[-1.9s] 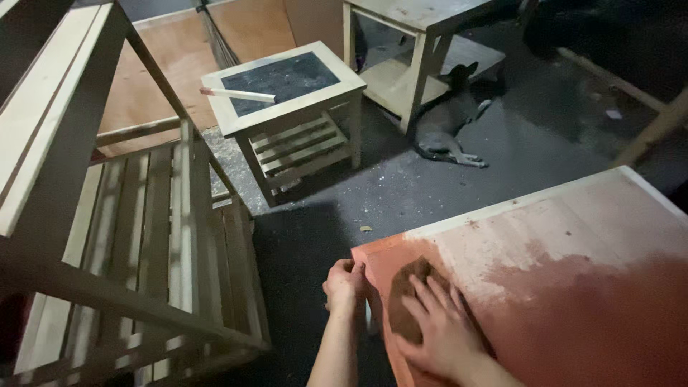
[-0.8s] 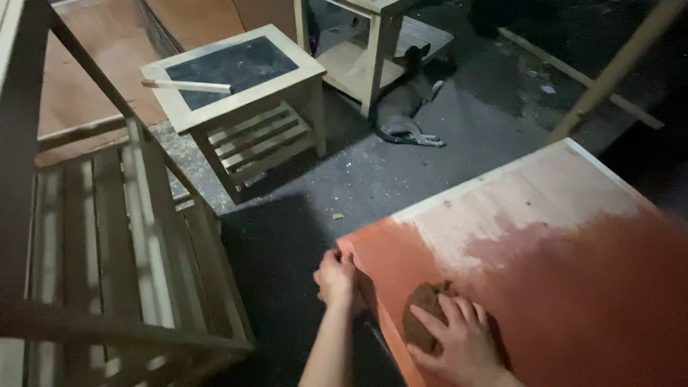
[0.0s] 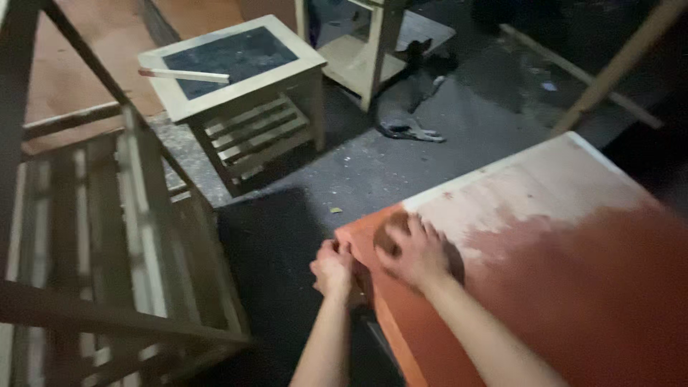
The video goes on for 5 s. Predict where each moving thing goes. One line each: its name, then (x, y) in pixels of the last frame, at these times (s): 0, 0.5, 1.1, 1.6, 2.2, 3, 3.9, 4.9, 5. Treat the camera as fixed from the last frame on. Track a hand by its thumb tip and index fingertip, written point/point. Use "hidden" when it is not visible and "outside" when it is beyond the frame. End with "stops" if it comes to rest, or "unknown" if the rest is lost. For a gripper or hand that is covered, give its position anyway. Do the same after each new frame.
brown staining rag: (399, 236) (452, 313) (390, 194) (464, 302) (396, 205) (465, 305) (388, 176) (440, 238) (426, 221)
left hand: (347, 242)/(337, 243) (345, 241)/(338, 239) (337, 240)/(328, 241) (324, 257)/(307, 257) (340, 272)/(321, 264) (345, 264)/(325, 253) (338, 271)/(318, 260) (344, 269)/(322, 259) (343, 269)/(321, 259)
right hand: (381, 252)/(389, 229) (435, 334)/(438, 300) (372, 204)/(382, 191) (454, 332)/(453, 298) (379, 217)/(385, 199) (455, 332)/(451, 294) (375, 187)/(384, 176) (426, 254)/(431, 233) (414, 234)/(420, 216)

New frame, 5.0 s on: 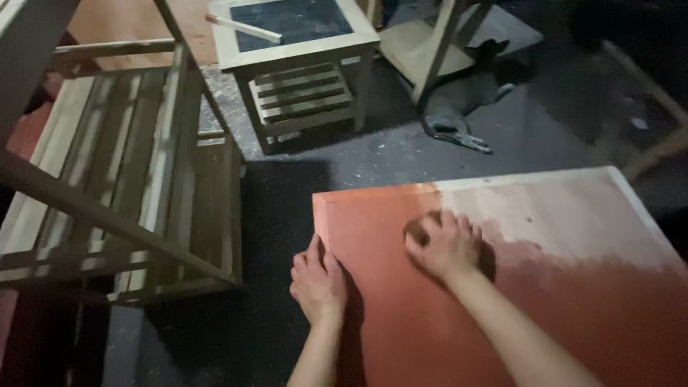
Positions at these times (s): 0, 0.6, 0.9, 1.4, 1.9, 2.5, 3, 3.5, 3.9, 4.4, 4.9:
brown staining rag: (428, 231) (414, 197) (441, 311) (391, 203) (388, 201) (396, 272) (338, 177) (433, 299) (436, 268) (416, 171) (459, 313)
right hand: (410, 240)/(424, 224) (393, 211)/(410, 196) (418, 349)/(431, 292) (374, 220)/(387, 198) (372, 217)/(386, 202) (378, 289)/(387, 263) (321, 187)/(334, 175) (414, 317)/(426, 289) (417, 282)/(432, 261) (397, 175)/(413, 167) (439, 333)/(452, 307)

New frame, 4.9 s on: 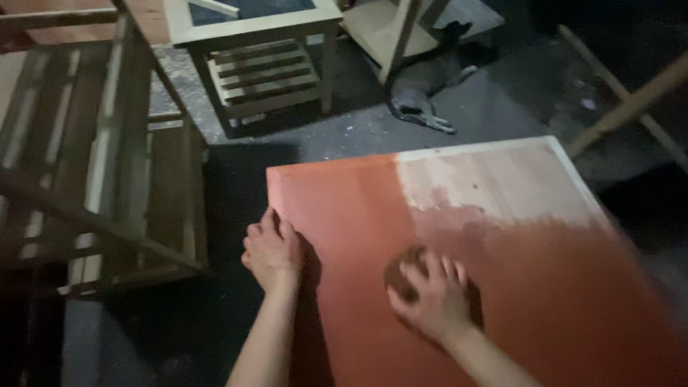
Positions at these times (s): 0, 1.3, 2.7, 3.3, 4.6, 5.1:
brown staining rag: (413, 274) (405, 191) (385, 144) (439, 286) (431, 277) (421, 203)
left hand: (284, 222)/(268, 209) (280, 223)/(264, 211) (373, 276)/(349, 245) (382, 266)/(359, 236) (380, 266)/(359, 232) (381, 275)/(359, 240)
right hand: (395, 294)/(406, 269) (390, 199)/(404, 189) (370, 154)/(383, 141) (424, 304)/(433, 277) (413, 299)/(417, 269) (405, 212)/(416, 194)

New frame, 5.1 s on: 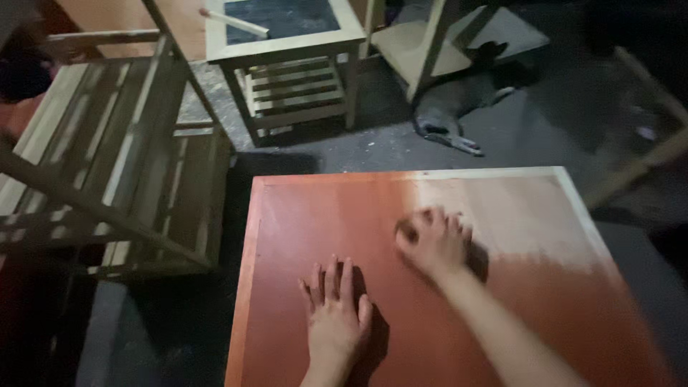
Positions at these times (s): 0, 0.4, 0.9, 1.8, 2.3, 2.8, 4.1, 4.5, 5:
brown staining rag: (419, 229) (409, 156) (439, 291) (418, 166) (446, 274) (427, 199) (436, 209) (431, 173) (440, 230)
left hand: (364, 298)/(344, 260) (356, 299)/(336, 260) (351, 291)/(333, 254) (347, 302)/(332, 263) (348, 295)/(334, 258) (352, 307)/(338, 268) (353, 302)/(338, 261) (345, 296)/(330, 256) (341, 289)/(330, 251)
right hand: (401, 237)/(416, 219) (395, 158)/(408, 148) (422, 308)/(431, 278) (404, 170)/(412, 163) (428, 283)/(433, 265) (410, 198)/(419, 192) (417, 218)/(428, 198) (419, 176)/(426, 154) (436, 237)/(450, 215)

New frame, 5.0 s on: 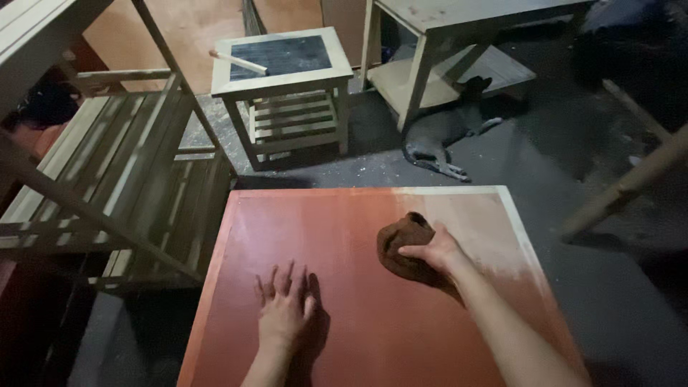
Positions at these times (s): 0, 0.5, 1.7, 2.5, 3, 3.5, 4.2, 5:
brown staining rag: (406, 247) (427, 275) (411, 194) (432, 297) (400, 187) (431, 277) (431, 228) (428, 261)
left hand: (310, 299)/(301, 263) (348, 272)/(333, 241) (356, 266)/(338, 236) (368, 265)/(353, 237) (360, 274)/(346, 244) (361, 269)/(347, 241) (359, 277)/(345, 245) (351, 262)/(337, 235)
right hand: (400, 253)/(418, 234) (437, 295)/(430, 281) (382, 217)/(396, 185) (404, 317)/(417, 282) (376, 193)/(391, 174) (410, 297)/(421, 265) (414, 238)/(428, 215) (409, 279)/(420, 249)

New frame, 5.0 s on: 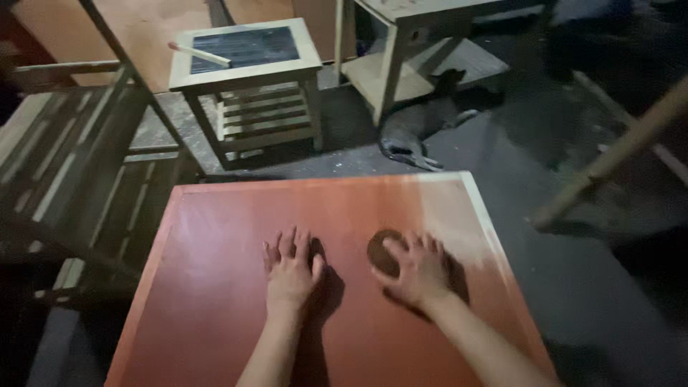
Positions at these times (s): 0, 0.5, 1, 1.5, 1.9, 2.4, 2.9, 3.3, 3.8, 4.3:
brown staining rag: (397, 254) (402, 317) (371, 193) (359, 211) (366, 345) (348, 234) (338, 182) (386, 270) (437, 333) (406, 199)
left hand: (316, 259)/(301, 230) (327, 253)/(313, 227) (324, 271)/(310, 240) (320, 262)/(302, 232) (326, 248)/(313, 221) (328, 258)/(309, 228) (324, 266)/(304, 233) (322, 254)/(306, 225) (371, 265)/(355, 234) (379, 295)/(362, 259)
right hand: (377, 274)/(388, 241) (372, 339)/(381, 299) (347, 196)/(360, 181) (334, 224)/(348, 194) (340, 372)/(349, 329) (330, 242)/(339, 219) (315, 188)/(329, 171) (369, 288)/(374, 257) (415, 352)/(426, 315) (387, 203)/(400, 185)

